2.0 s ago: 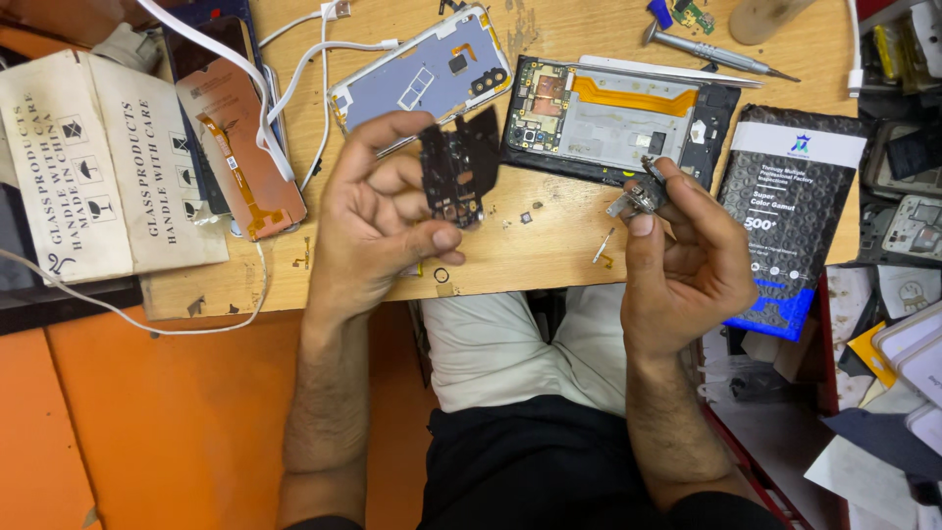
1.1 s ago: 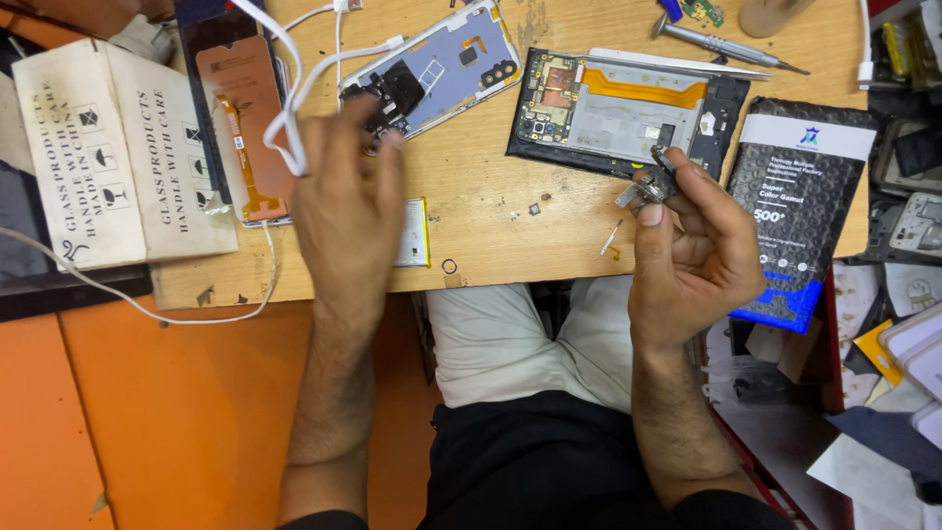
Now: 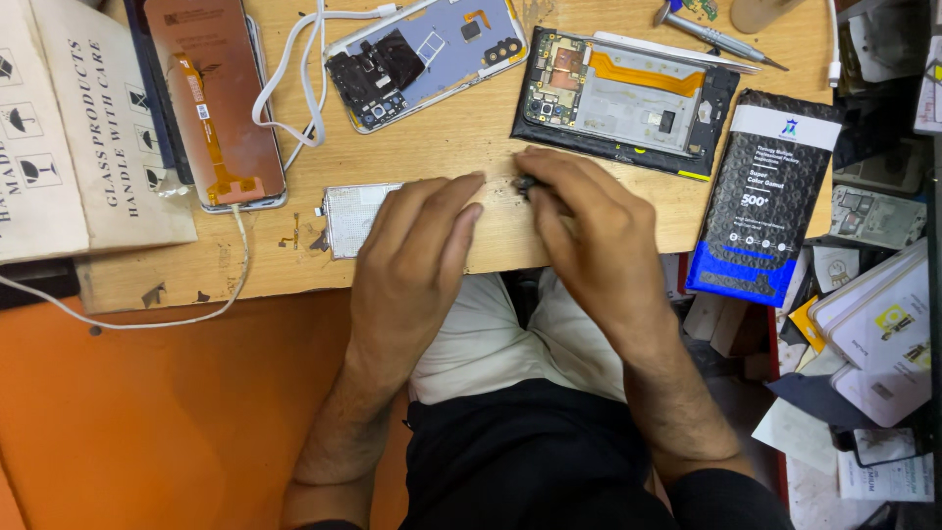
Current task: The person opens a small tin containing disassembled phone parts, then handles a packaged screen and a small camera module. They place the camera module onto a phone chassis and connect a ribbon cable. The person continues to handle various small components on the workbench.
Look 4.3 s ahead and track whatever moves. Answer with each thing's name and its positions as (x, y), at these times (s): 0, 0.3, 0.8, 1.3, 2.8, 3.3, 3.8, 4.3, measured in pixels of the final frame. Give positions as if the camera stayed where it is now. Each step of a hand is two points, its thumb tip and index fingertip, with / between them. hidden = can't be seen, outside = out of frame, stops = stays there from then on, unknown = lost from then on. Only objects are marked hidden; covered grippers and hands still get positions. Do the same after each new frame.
small metal phone part: (525, 184) (682, 176) outside hidden hidden hidden hidden hidden
small white and orange flex cable: (621, 229) (621, 229) (621, 229) (621, 229) (581, 230) (611, 208) (636, 138) (611, 146)
left hand: (476, 213)/(477, 175) (456, 238)/(454, 219) (491, 236)/(494, 227) (521, 226)/(534, 209) (560, 245)/(559, 252) (565, 220)/(560, 194) (562, 151)/(587, 26) (560, 168)/(596, 92)
right hand: (533, 194)/(522, 157) (506, 224)/(484, 171) outside outside (597, 275)/(638, 234) (637, 225)/(650, 217) (651, 138)/(659, 122) (625, 147)/(631, 124)

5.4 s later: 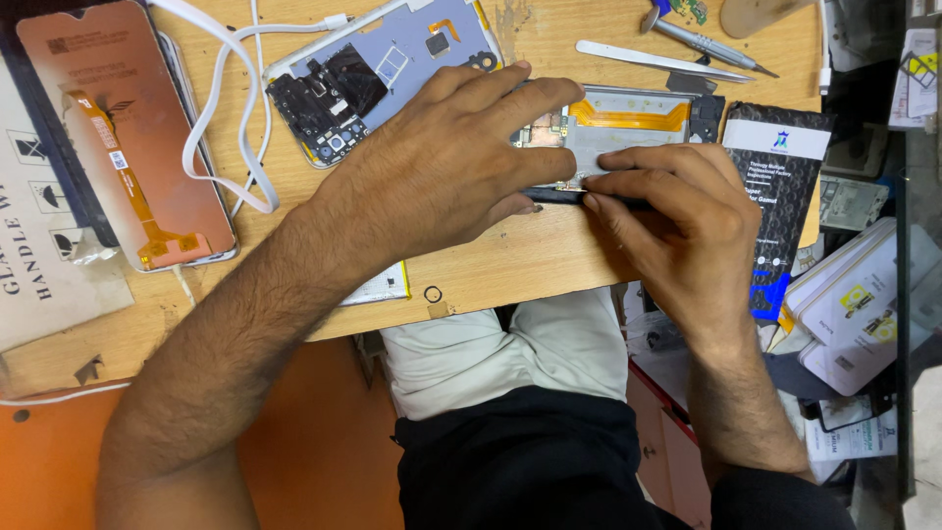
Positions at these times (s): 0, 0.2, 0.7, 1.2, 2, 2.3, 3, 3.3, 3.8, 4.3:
open black phone chassis: (611, 144) (612, 145) (612, 146) (613, 146) (615, 142) (610, 143) (598, 157) (600, 159) (601, 157) (607, 169)
left hand: (533, 219)/(558, 171) (532, 221)/(557, 172) (530, 216)/(556, 174) (530, 217)/(565, 154) (531, 208)/(556, 174) (534, 184)/(565, 177) (529, 213)/(560, 141) (531, 217)/(560, 143) (533, 210)/(555, 140) (537, 219)/(561, 136)
right hand: (592, 201)/(601, 181) (592, 204)/(599, 180) (580, 204)/(589, 186) (586, 200)/(586, 184) (573, 203)/(580, 184) (571, 204)/(578, 185) (580, 219)/(559, 189) (586, 218)/(564, 191) (589, 217)/(564, 191) (745, 248)/(815, 210)

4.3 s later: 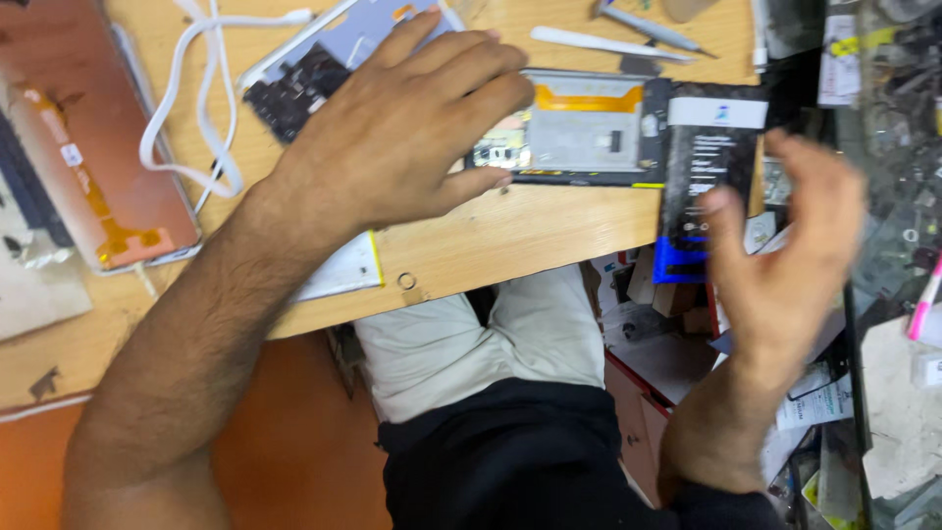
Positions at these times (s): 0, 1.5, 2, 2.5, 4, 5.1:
open black phone chassis: (567, 128) (591, 121) stops
black and blue screen package: (711, 180) (701, 407) (588, 354) (39, 280) outside outside
new phone screen with ribbon cable: hidden hidden (760, 360) (764, 237) (771, 298) (762, 139)
left hand: (504, 182)/(519, 95) (692, 381)/(793, 366) (584, 336)/(629, 305) (191, 275)/outside (690, 281)/(653, 190) (535, 99)/(555, 78)
right hand: (702, 194)/(761, 150) (800, 497)/(840, 454) (742, 329)/(758, 304) (822, 265)/(823, 240) (803, 359)/(751, 243) (736, 193)/(715, 116)

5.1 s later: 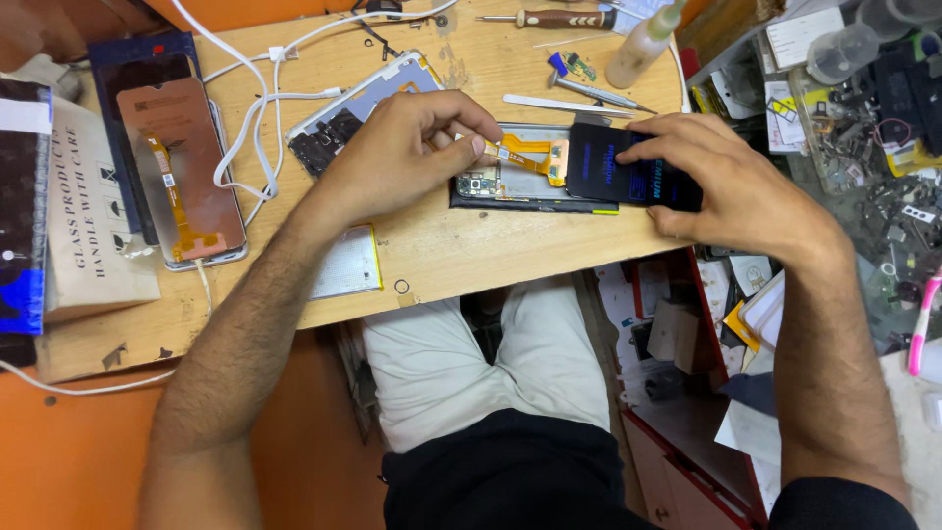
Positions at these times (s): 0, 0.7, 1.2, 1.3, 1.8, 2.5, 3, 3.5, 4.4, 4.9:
new phone screen with ribbon cable: (633, 166) (605, 158) (605, 158) (605, 158) (605, 158) (605, 158) (602, 168) (646, 167) (539, 110) (569, 92)
silver phone battery: (347, 262) (347, 262) (347, 262) (347, 262) (347, 262) (347, 262) (347, 262) (347, 262) (347, 262) (337, 305)
left hand: (477, 150)/(493, 134) (490, 208)/(472, 106) (482, 221)/(481, 135) (485, 223)/(480, 131) (485, 226)/(478, 129) (482, 217)/(479, 131) (482, 223)/(475, 125) (487, 176)/(470, 116) (525, 176)/(518, 61) (534, 180)/(532, 43)
right hand: (658, 220)/(628, 159) (527, 166)/(530, 143) (521, 187)/(522, 172) (522, 192)/(517, 175) (527, 199)/(503, 178) (519, 211)/(510, 190) (613, 198)/(610, 126) (649, 214)/(646, 137) (352, 345)/(332, 277) (349, 340)/(345, 298)

